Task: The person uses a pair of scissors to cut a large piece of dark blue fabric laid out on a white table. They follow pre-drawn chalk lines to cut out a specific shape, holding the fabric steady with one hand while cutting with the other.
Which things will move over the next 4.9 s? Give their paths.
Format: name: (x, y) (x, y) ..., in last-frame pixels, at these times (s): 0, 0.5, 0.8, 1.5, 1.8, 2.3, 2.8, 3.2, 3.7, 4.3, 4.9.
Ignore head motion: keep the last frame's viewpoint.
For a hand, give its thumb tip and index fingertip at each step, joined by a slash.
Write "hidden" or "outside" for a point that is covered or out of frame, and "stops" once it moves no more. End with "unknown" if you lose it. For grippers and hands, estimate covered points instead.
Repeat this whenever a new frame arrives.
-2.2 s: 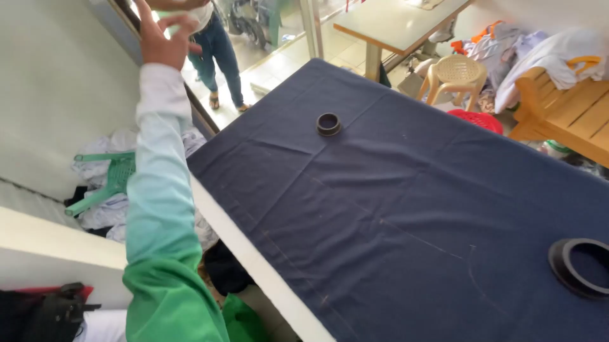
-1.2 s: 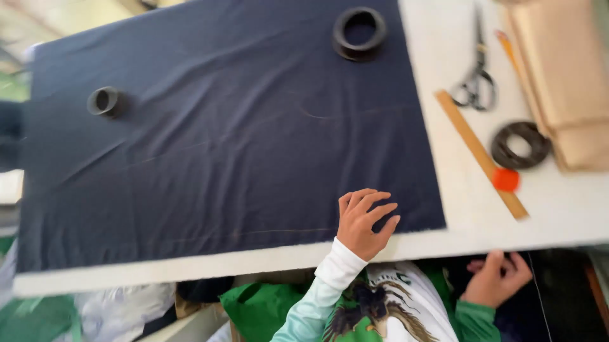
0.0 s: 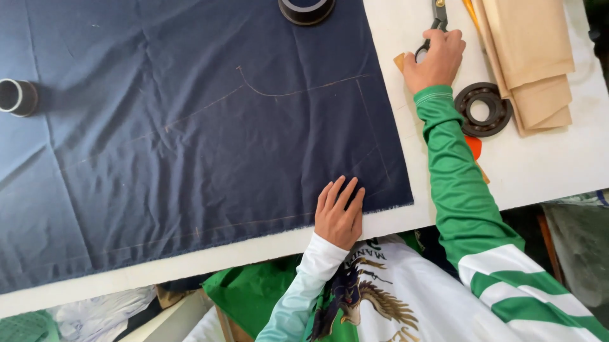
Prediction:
black-handled tailor's scissors: (439, 21) (436, 36) (450, 32) (429, 179) (367, 196) (385, 142) (474, 163) (510, 161) (485, 143) (474, 150) (472, 150)
left hand: (359, 201)/(363, 190) (369, 230)/(373, 224) (307, 251)/(310, 246) (292, 305)/(294, 304) (283, 267)/(283, 261) (302, 292)/(303, 289) (299, 260)/(278, 267) (352, 228)/(307, 243) (393, 197)/(323, 217) stops
right hand: (410, 52)/(426, 36) (436, 54)/(441, 33) (442, 47)/(456, 16) (452, 190)/(434, 170) (399, 223)/(365, 157) (404, 179)/(396, 141) (523, 191)/(489, 156) (564, 166)/(518, 152) (537, 140)/(494, 136) (526, 148)/(484, 140) (529, 146)/(486, 139)

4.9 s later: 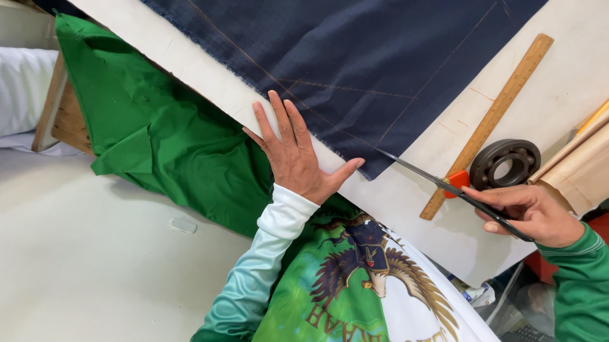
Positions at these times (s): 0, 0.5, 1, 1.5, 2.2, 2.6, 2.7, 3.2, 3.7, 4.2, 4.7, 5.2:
black-handled tailor's scissors: (451, 189) (450, 192) (447, 190) (445, 189) (436, 185) (422, 178) (420, 178) (426, 174) (418, 176) (405, 175) (398, 178) (397, 178)
left hand: (367, 157)/(288, 102) (367, 157)/(289, 102) (368, 157)/(290, 101) (371, 158)/(292, 102) (373, 159)/(293, 102) (372, 159)/(293, 102) (374, 159)/(295, 102) (373, 161)/(294, 102) (374, 162)/(294, 101) (374, 162)/(294, 101) (371, 162)/(292, 103) (331, 124)/(243, 69)
right hand: (485, 229)/(467, 192) (485, 232)/(467, 194) (476, 230)/(459, 191) (476, 231)/(460, 192) (468, 227)/(452, 187) (450, 222)/(438, 181) (447, 222)/(435, 179) (456, 218)/(444, 178) (445, 219)/(435, 179) (427, 217)/(419, 179) (426, 222)/(410, 182) (423, 222)/(412, 184)

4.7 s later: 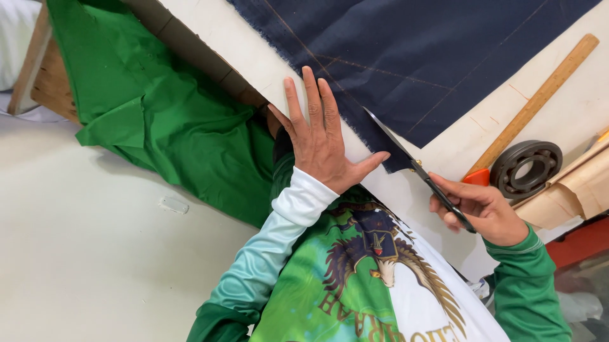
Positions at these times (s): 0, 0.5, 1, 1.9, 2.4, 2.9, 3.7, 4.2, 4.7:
black-handled tailor's scissors: (421, 171) (419, 171) (414, 166) (408, 156) (408, 155) (397, 145) (392, 136) (387, 131) (377, 123)
left hand: (394, 152)/(325, 81) (361, 109)/(277, 38) (366, 113)/(279, 36) (368, 113)/(280, 35) (367, 114)/(280, 34) (368, 116)/(282, 35) (364, 119)/(280, 34) stops
right hand: (446, 217)/(433, 176) (443, 217)/(433, 178) (434, 211)/(428, 171) (424, 200)/(422, 164) (426, 201)/(422, 163) (415, 194)/(412, 154) (410, 185)/(408, 144) (403, 179)/(402, 139) (396, 175)/(394, 133)

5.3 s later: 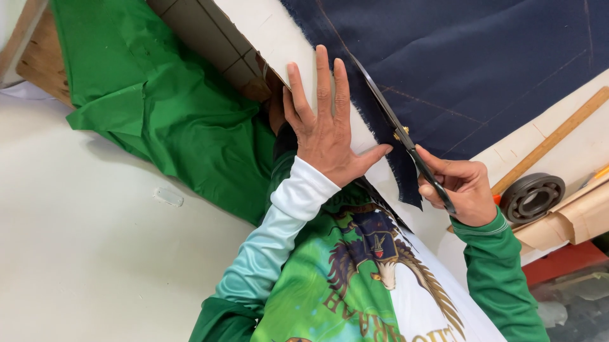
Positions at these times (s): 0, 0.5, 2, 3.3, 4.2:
black-handled tailor's scissors: (404, 139) (404, 142) (390, 120) (380, 108) (371, 87)
left hand: (397, 147)/(341, 64) (397, 143)/(337, 64) (356, 78)/outside (352, 82)/outside (351, 84)/outside
right hand: (421, 190)/(420, 148) (420, 191)/(418, 148) (406, 175)/(404, 131) (397, 163)/(396, 119) (391, 146)/(387, 100)

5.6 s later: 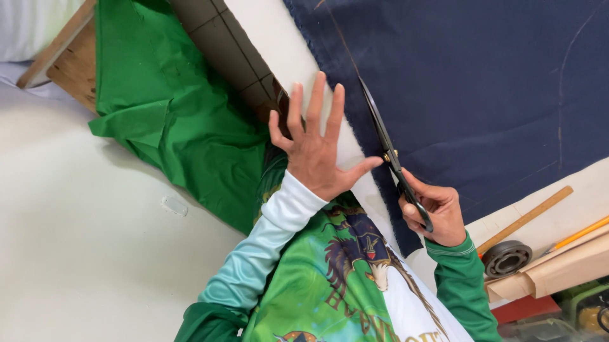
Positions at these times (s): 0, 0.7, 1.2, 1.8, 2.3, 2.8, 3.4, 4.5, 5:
black-handled tailor's scissors: (394, 160) (389, 152) (387, 150) (383, 137) (388, 138) (386, 132) (382, 132) (375, 129) (382, 129)
left hand: (384, 158)/(339, 86) (357, 101)/(297, 10) (356, 102)/(295, 10) (356, 101)/(295, 8) (357, 101)/(295, 8) (357, 101)/(300, 0) (346, 96)/outside outside outside
right hand: (405, 210)/(404, 171) (398, 203)/(398, 162) (397, 201)/(398, 162) (393, 188)/(395, 147) (397, 187)/(399, 147) (395, 182)/(397, 144) (391, 174)/(385, 132) (384, 174)/(377, 134) (396, 163)/(386, 130)

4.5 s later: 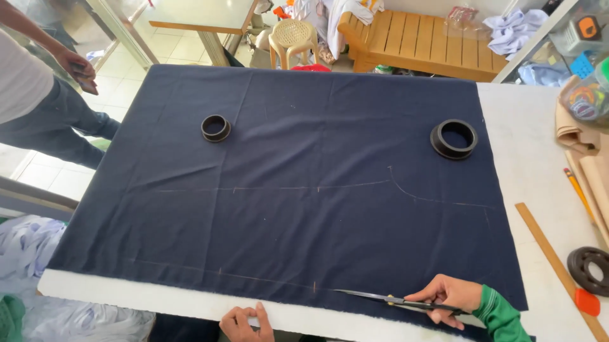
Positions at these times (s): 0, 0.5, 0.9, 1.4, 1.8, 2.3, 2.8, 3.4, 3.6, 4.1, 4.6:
black-handled tailor's scissors: (398, 302) (396, 301) (396, 303) (394, 296) (403, 300) (392, 299) (392, 298) (381, 294) (379, 294) (380, 293) (370, 294)
left hand: (256, 304)/(254, 316) (250, 284)/(259, 295) (240, 296)/(253, 310) (244, 285)/(251, 300) (330, 296)/(263, 292) (334, 296)/(264, 293) (337, 296)/(264, 293) (340, 295)/(264, 291) stops
right hand: (431, 320)/(404, 302) (423, 309)/(400, 298) (428, 314)/(401, 300) (429, 311)/(404, 293) (441, 319)/(413, 296) (424, 318)/(400, 296) (425, 318)/(400, 296) (413, 314)/(390, 292) (412, 314)/(388, 292) (412, 314)/(389, 292) (401, 314)/(380, 291)

